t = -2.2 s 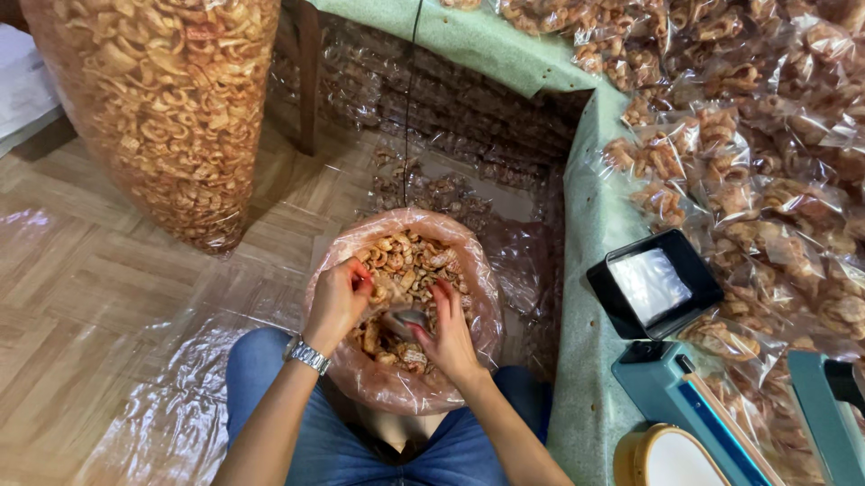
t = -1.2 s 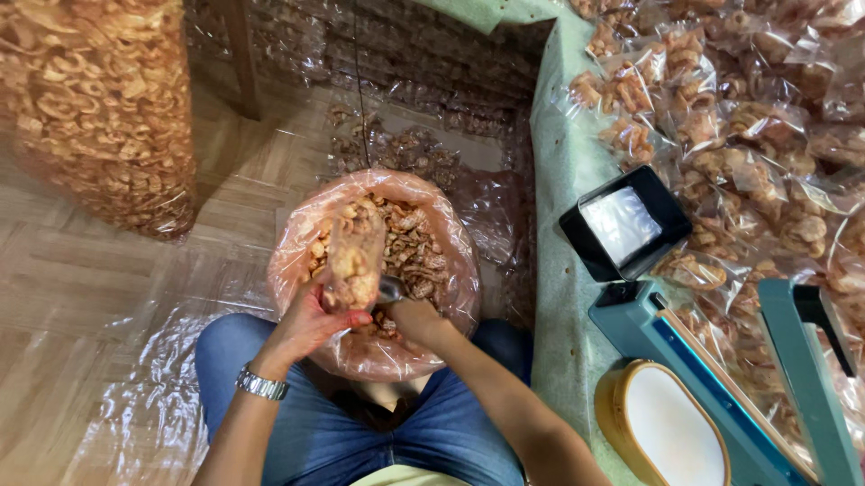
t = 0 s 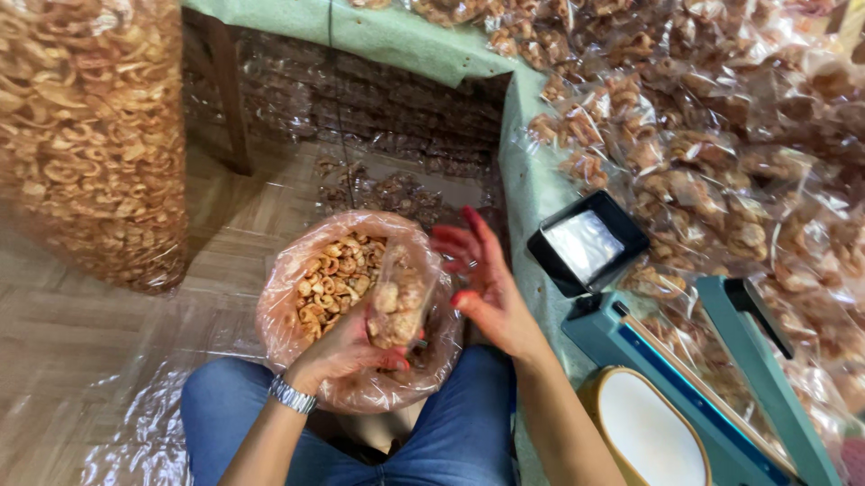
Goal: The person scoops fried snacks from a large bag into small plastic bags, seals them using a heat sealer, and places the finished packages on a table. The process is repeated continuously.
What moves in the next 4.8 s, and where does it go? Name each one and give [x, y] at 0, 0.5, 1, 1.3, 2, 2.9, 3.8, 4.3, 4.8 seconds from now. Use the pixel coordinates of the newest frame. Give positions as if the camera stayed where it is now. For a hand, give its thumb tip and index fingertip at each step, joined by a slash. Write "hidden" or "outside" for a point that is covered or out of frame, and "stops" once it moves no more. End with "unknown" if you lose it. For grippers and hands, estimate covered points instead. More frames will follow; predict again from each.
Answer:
small clear snack bag: [400, 300] [736, 395] [688, 409] [703, 408] [730, 415] [648, 402] [656, 402] [656, 402] [664, 408]
blue heat sealer: [703, 378] [703, 378] [703, 378] [703, 378] [703, 378] [703, 378] [698, 401] [697, 398] [689, 401]
left hand: [404, 363]/[409, 297] [663, 426]/[674, 365] [676, 403]/[669, 373] [690, 425]/[669, 362] [728, 406]/[731, 393] [654, 340]/[649, 331] [684, 308]/[693, 316] [650, 361]/[631, 355] [688, 419]/[682, 391]
right hand: [438, 307]/[458, 213] [713, 409]/[799, 352] [721, 451]/[679, 396] [731, 465]/[694, 406] [732, 424]/[740, 419] [686, 394]/[686, 382] [690, 286]/[729, 267] [651, 289]/[641, 295] [650, 290]/[644, 315]

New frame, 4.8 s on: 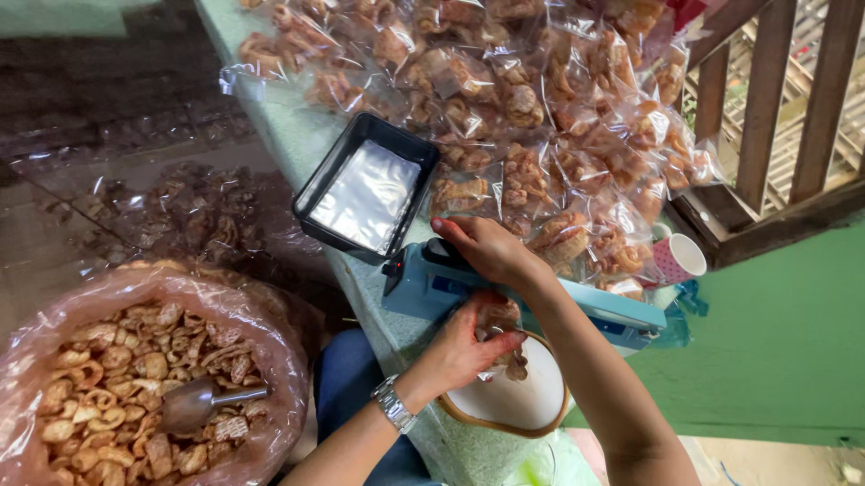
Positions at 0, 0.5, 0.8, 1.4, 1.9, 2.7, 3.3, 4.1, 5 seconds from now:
small clear snack bag: [500, 332] [501, 328] [501, 335] [406, 372] outside hidden hidden hidden hidden
small clear snack bag: hidden hidden hidden hidden hidden hidden [339, 195] outside outside
metal scoop: [192, 404] [192, 404] [192, 404] [192, 404] [192, 404] [192, 404] [192, 404] [184, 397] [222, 411]
blue heat sealer: [524, 300] [528, 286] [526, 266] [528, 252] stops
left hand: [520, 339]/[508, 308] [520, 335]/[512, 291] [513, 364]/[513, 319] [406, 447]/[382, 363] [91, 467]/[55, 401] [293, 445]/[280, 391] [247, 467]/[234, 423] outside outside
right hand: [437, 222]/[450, 242] [448, 215]/[454, 223] [510, 173]/[484, 179] [430, 412]/[427, 331] [606, 128]/[549, 111] [375, 232]/[361, 215] [343, 200]/[342, 196] [207, 483]/[201, 457] [195, 430]/[192, 420]

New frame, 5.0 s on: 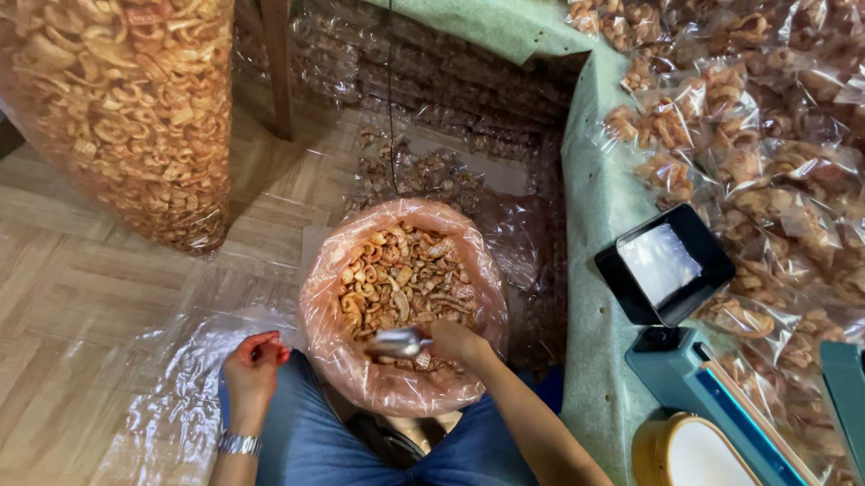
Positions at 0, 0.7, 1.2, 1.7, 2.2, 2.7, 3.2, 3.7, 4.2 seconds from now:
small clear snack bag: [281, 344] [319, 327] [322, 314] [320, 309] [312, 324] [306, 316] [378, 288] [408, 296] [395, 304]
metal scoop: [397, 343] [369, 318] [382, 296] [368, 296] [396, 275] [419, 269] [436, 299] [445, 309] [467, 301]
left hand: [280, 327]/[285, 321] [338, 329]/[340, 316] [353, 339]/[355, 318] [355, 341]/[359, 319] [327, 337]/[327, 326] [312, 319]/[312, 315] [373, 299]/[372, 293] [397, 302]/[398, 293] [379, 300]/[377, 300]
right hand: [416, 346]/[414, 337] [371, 333]/[375, 340] [381, 313]/[388, 305] [362, 304]/[360, 298] [386, 294]/[386, 285] [405, 297]/[412, 285] [462, 331]/[461, 314] [483, 329]/[489, 337] [502, 320]/[511, 328]

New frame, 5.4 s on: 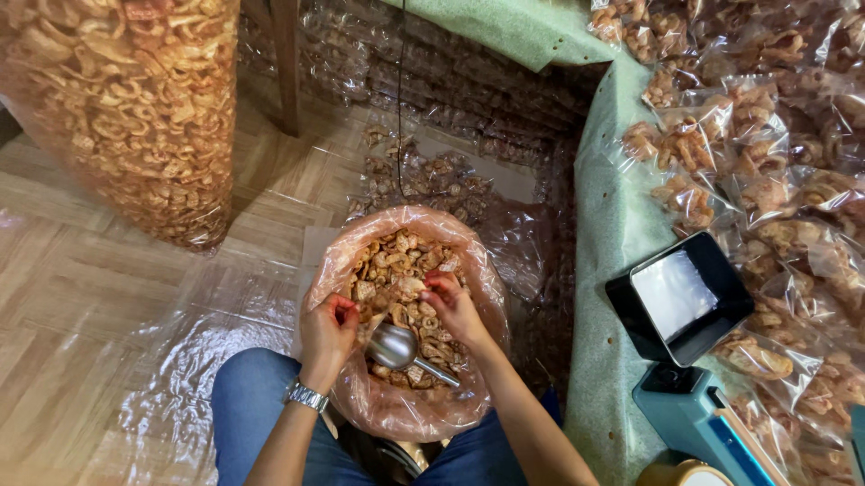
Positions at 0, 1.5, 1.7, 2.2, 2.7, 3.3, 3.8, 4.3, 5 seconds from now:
small clear snack bag: [368, 313] [435, 365] [437, 369] [439, 358] [502, 394] outside outside outside outside
left hand: [356, 306]/[353, 305] [410, 389]/[414, 332] [422, 405]/[428, 342] [447, 406]/[451, 365] [498, 441]/[512, 386] outside outside/[769, 476] outside/[766, 459] outside/[784, 471]
right hand: [419, 294]/[417, 285] [465, 368]/[454, 361] [474, 364]/[464, 354] [502, 360]/[484, 355] [595, 365]/[594, 327] outside outside outside outside

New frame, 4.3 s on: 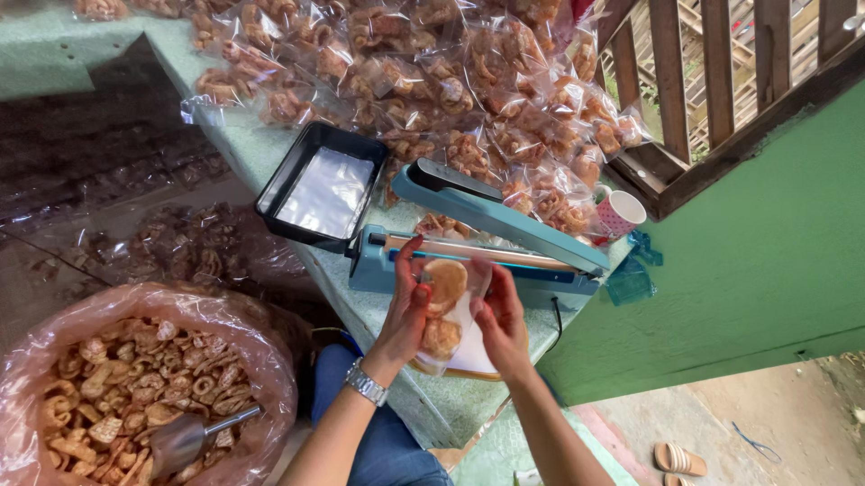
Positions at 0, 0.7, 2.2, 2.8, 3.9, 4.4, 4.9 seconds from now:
small clear snack bag: [445, 305] [442, 293] [463, 289] [451, 298] stops
blue heat sealer: [484, 239] [484, 239] [484, 239] [484, 239] [484, 239] [471, 246] [478, 261]
left hand: [419, 294]/[422, 242] [406, 279]/[427, 240] [470, 287]/[460, 255] [460, 262]/[442, 263] [426, 243]/[431, 233] [438, 222]/[444, 239] [414, 184]/[427, 193]
right hand: [474, 299]/[474, 259] [472, 269]/[475, 249] [492, 284]/[483, 266] [492, 274]/[490, 269] [478, 263]/[479, 256] [521, 182]/[517, 163] [394, 196]/[422, 153]

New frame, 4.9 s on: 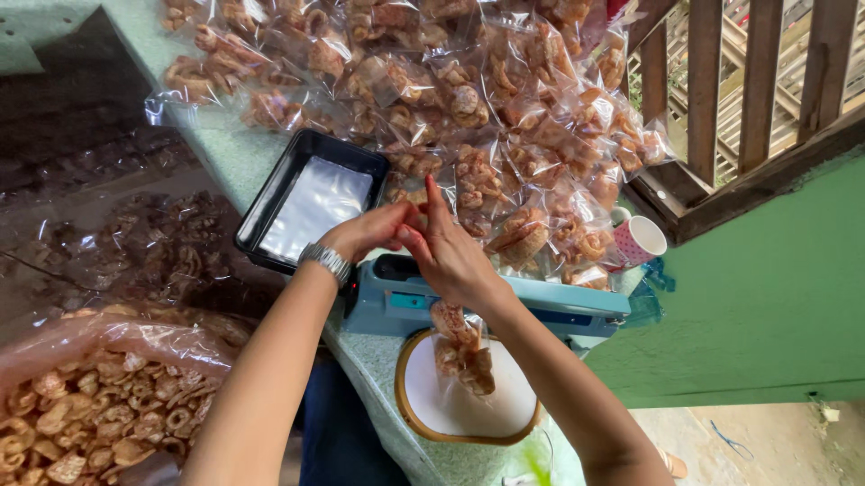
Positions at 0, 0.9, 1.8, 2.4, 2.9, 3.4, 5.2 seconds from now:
small clear snack bag: [462, 348] [484, 324] [478, 321] [369, 390] [229, 476] [230, 440] [211, 101]
blue heat sealer: [489, 301] [491, 282] [497, 271] [482, 324] stops
left hand: [421, 209]/[434, 217] [498, 319]/[471, 279] [503, 315]/[473, 273] [406, 435]/[367, 349] outside outside/[131, 485] outside
right hand: [400, 232]/[432, 178] [398, 224]/[410, 237] [426, 187]/[425, 196] [506, 354]/[489, 271] [266, 472]/[270, 396] [271, 450]/[285, 381] [300, 219]/[265, 182]

